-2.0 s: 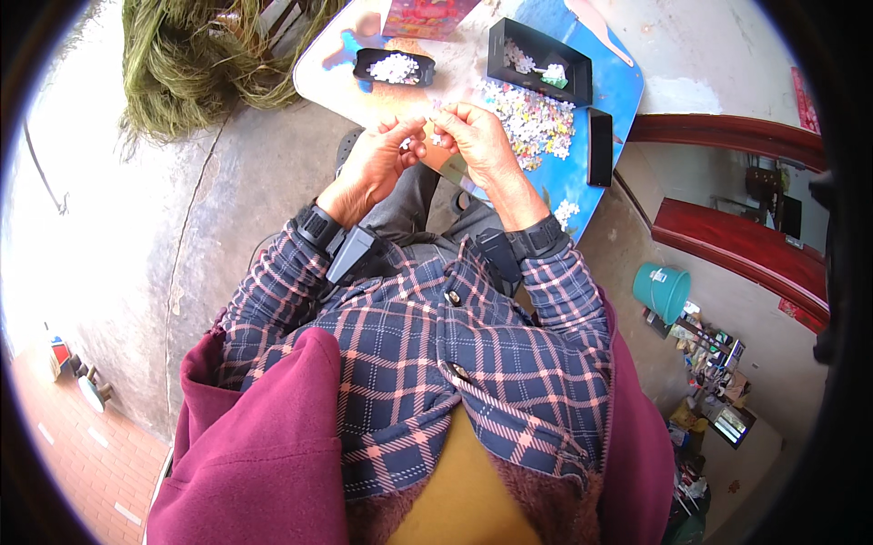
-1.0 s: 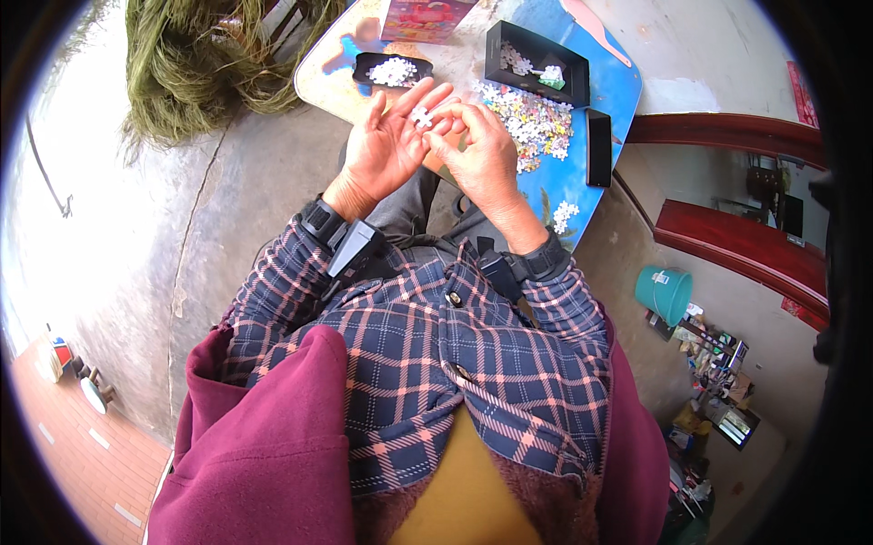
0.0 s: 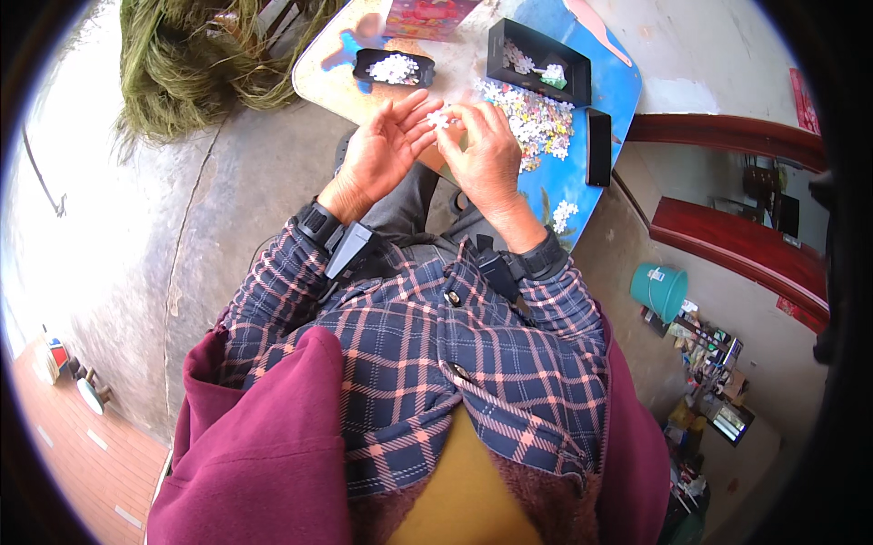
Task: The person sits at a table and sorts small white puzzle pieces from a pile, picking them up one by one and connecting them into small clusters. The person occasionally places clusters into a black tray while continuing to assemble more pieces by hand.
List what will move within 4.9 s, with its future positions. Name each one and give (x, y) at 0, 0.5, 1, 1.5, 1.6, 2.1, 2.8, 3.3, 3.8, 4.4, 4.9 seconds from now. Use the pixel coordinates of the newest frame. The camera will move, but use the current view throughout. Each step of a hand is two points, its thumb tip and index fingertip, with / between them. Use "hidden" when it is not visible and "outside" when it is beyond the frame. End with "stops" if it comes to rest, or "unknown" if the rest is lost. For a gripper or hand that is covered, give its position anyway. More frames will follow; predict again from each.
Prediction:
small white puzzle piece: (439, 119) (439, 128) (439, 138) (439, 138) (439, 138) (437, 142) (461, 155) (562, 198) hidden hidden hidden
handful of puzzle pieces: hidden hidden hidden hidden hidden hidden hidden hidden hidden (511, 114) (444, 139)
left hand: (387, 97)/(428, 94) (407, 111)/(435, 114) (358, 100)/(377, 102) (377, 126)/(391, 133) (378, 125)/(391, 131) (377, 125)/(391, 131) (379, 125)/(390, 132) (404, 137)/(414, 149) (425, 155)/(437, 172) (450, 135)/(466, 152) (445, 114)/(467, 120)
right hand: (444, 131)/(453, 119) (549, 210)/(557, 198) (548, 183)/(551, 173) (451, 125)/(449, 110) (442, 132)/(443, 116) (438, 144)/(445, 137) (462, 156)/(464, 152) (559, 195)/(560, 187) (485, 128)/(507, 93) (502, 115)/(503, 102) (477, 135)/(477, 111)

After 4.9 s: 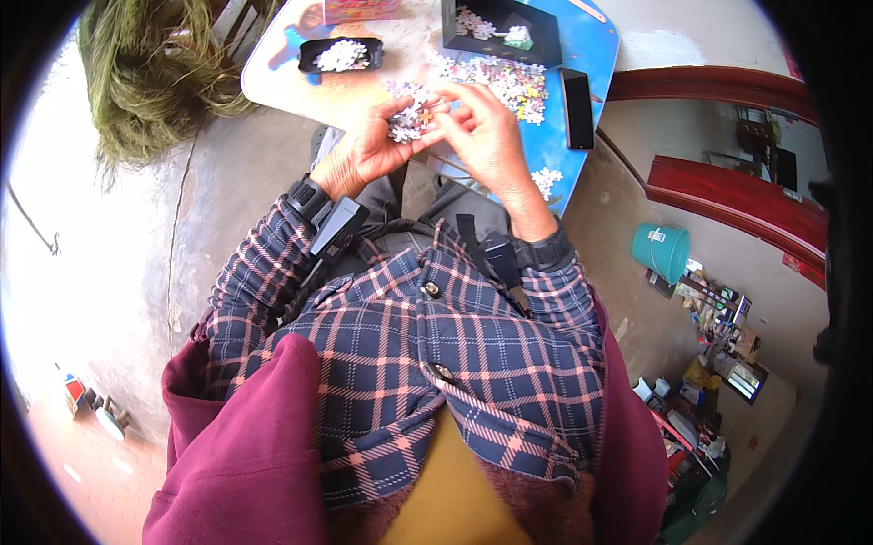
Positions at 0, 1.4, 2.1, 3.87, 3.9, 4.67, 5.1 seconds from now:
handful of puzzle pieces: (409, 121) (369, 149) (370, 142) (376, 120) (377, 121) (390, 130) (380, 132)
left hand: (406, 95)/(431, 98) (369, 119)/(391, 134) (373, 117)/(398, 118) (355, 90)/(394, 85) (358, 91)/(395, 85) (375, 103)/(402, 106) (369, 101)/(404, 103)
right hand: (440, 113)/(437, 87) (411, 97)/(417, 92) (430, 92)/(428, 94) (405, 104)/(409, 90) (406, 107)/(411, 92) (411, 110)/(416, 106) (431, 80)/(430, 81)

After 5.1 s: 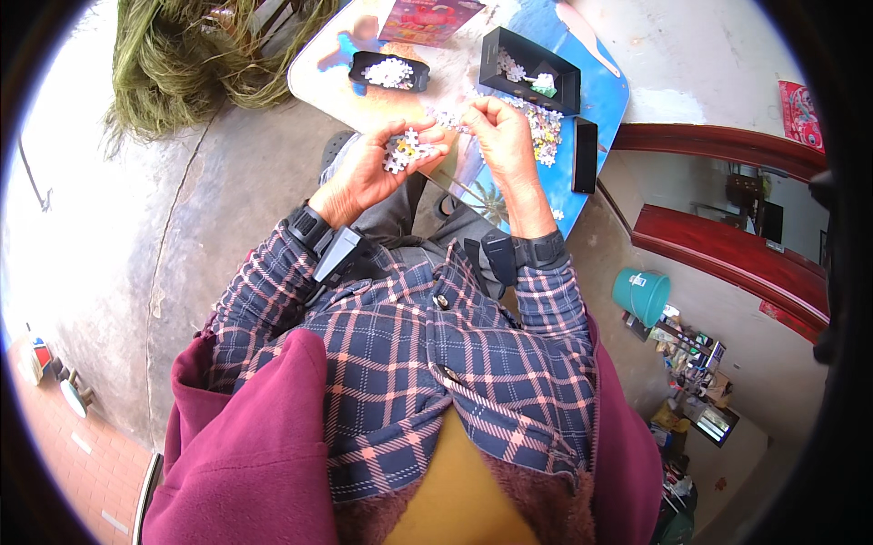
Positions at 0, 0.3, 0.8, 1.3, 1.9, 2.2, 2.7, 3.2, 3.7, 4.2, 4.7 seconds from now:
handful of puzzle pieces: (406, 150) (403, 148) (399, 140) (404, 149) (394, 160) (394, 159) (391, 151) (397, 139) (403, 141) (404, 144) (392, 137)
small white puzzle piece: (465, 112) (438, 76) hidden hidden hidden hidden hidden hidden hidden hidden hidden
small white puzzle piece: hidden hidden hidden (436, 126) (447, 120) (437, 121) (484, 82) (495, 16) hidden hidden hidden
left hand: (403, 119)/(432, 127) (394, 117)/(427, 122) (375, 107)/(422, 103) (402, 119)/(428, 125) (414, 128)/(415, 136) (410, 126)/(414, 133) (392, 129)/(415, 122) (381, 106)/(425, 107) (377, 105)/(427, 111) (379, 109)/(423, 114) (372, 102)/(420, 98)
right hand: (463, 110)/(460, 111) (445, 78)/(444, 78) (443, 132)/(444, 117) (445, 137)/(445, 128) (446, 124)/(445, 122) (437, 125)/(438, 130) (488, 82)/(486, 88) (496, 13)/(496, 15) (420, 146)/(425, 115) (419, 142)/(425, 118) (446, 87)/(462, 71)

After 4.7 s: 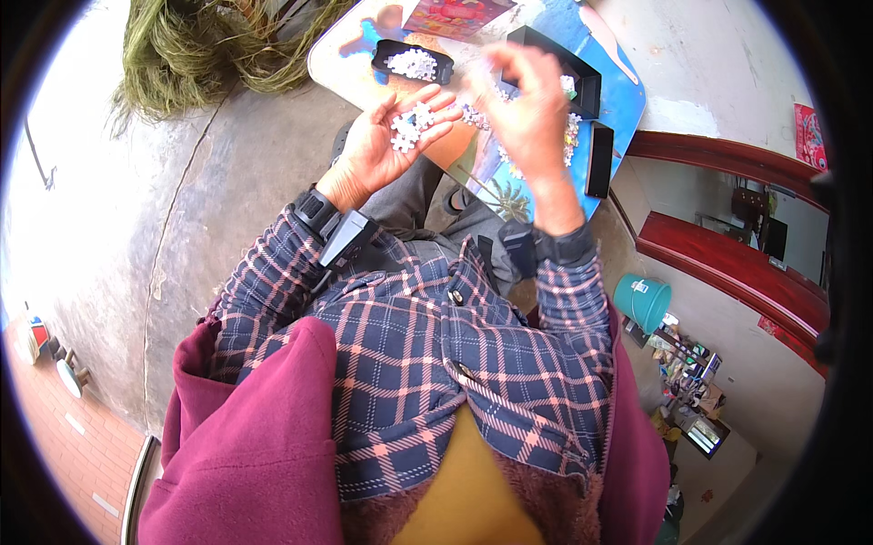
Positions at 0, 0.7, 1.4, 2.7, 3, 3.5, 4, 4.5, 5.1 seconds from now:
handful of puzzle pieces: (411, 127) (417, 129) (418, 135) (420, 137) (419, 138) (420, 140) (418, 135) (439, 150) (421, 147)
small white puzzle piece: hidden hidden hidden (444, 118) (462, 113) (484, 101) outside hidden hidden
left hand: (392, 91)/(442, 89) (394, 92)/(443, 98) (401, 98)/(446, 104) (406, 98)/(451, 101) (418, 107)/(450, 109) (429, 113)/(448, 108) (423, 107)/(441, 95) (452, 118)/(469, 113) (432, 117)/(449, 121)
right hand: (472, 80)/(490, 66) (442, 130)/(441, 105) (440, 134)/(444, 112) (449, 131)/(455, 124) (469, 122)/(473, 126) (486, 91)/(486, 92) outside/(525, 4) (461, 126)/(451, 129) (588, 94)/(589, 93)

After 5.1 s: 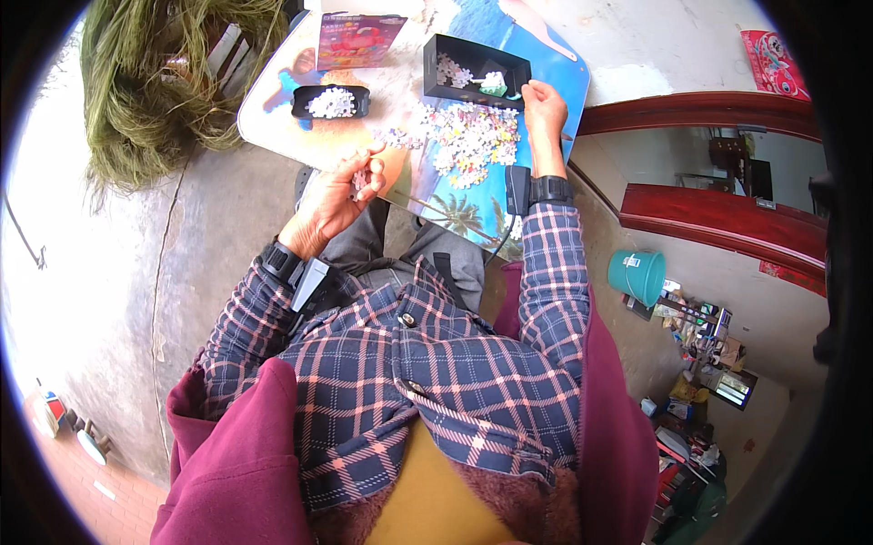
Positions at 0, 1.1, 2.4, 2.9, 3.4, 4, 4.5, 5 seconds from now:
handful of puzzle pieces: (360, 181) (364, 183) (346, 178) (348, 172) (352, 171) (348, 171) (331, 166) (346, 164)
left hand: (363, 150)/(382, 149) (350, 141)/(391, 151) (347, 147)/(363, 153) (322, 136)/(370, 127) (319, 133)/(377, 124) (321, 136)/(372, 125) (302, 134)/(353, 116) (309, 132)/(364, 114)
right hand: (524, 85)/(526, 84) (392, 167)/(390, 156) (390, 121)/(393, 126) (384, 140)/(385, 135) (367, 178)/(363, 159) (372, 137)/(375, 135) (361, 147)/(364, 138) (350, 174)/(360, 164)

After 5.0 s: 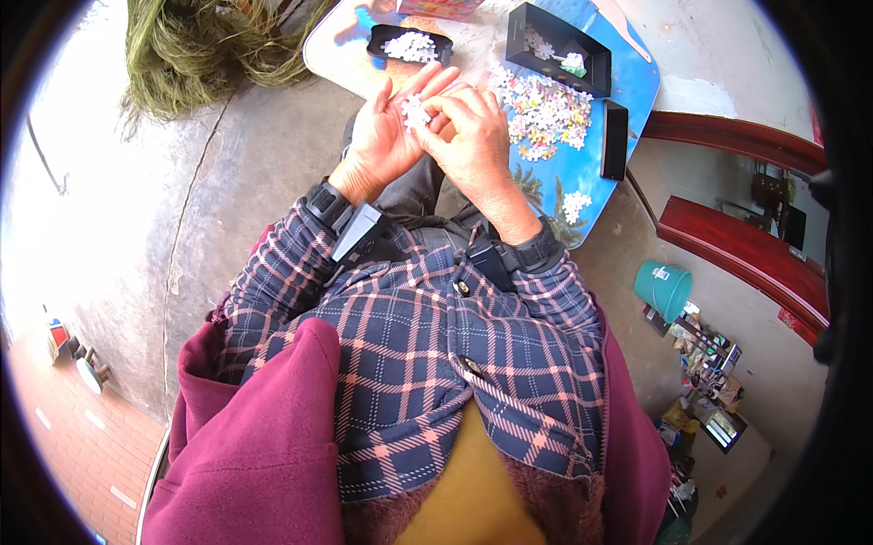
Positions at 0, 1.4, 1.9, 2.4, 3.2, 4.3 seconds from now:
right hand: (418, 123)/(432, 114) (444, 116)/(451, 100) (424, 124)/(435, 110) (428, 120)/(438, 104) (438, 106)/(444, 96) (478, 35)/(492, 19)

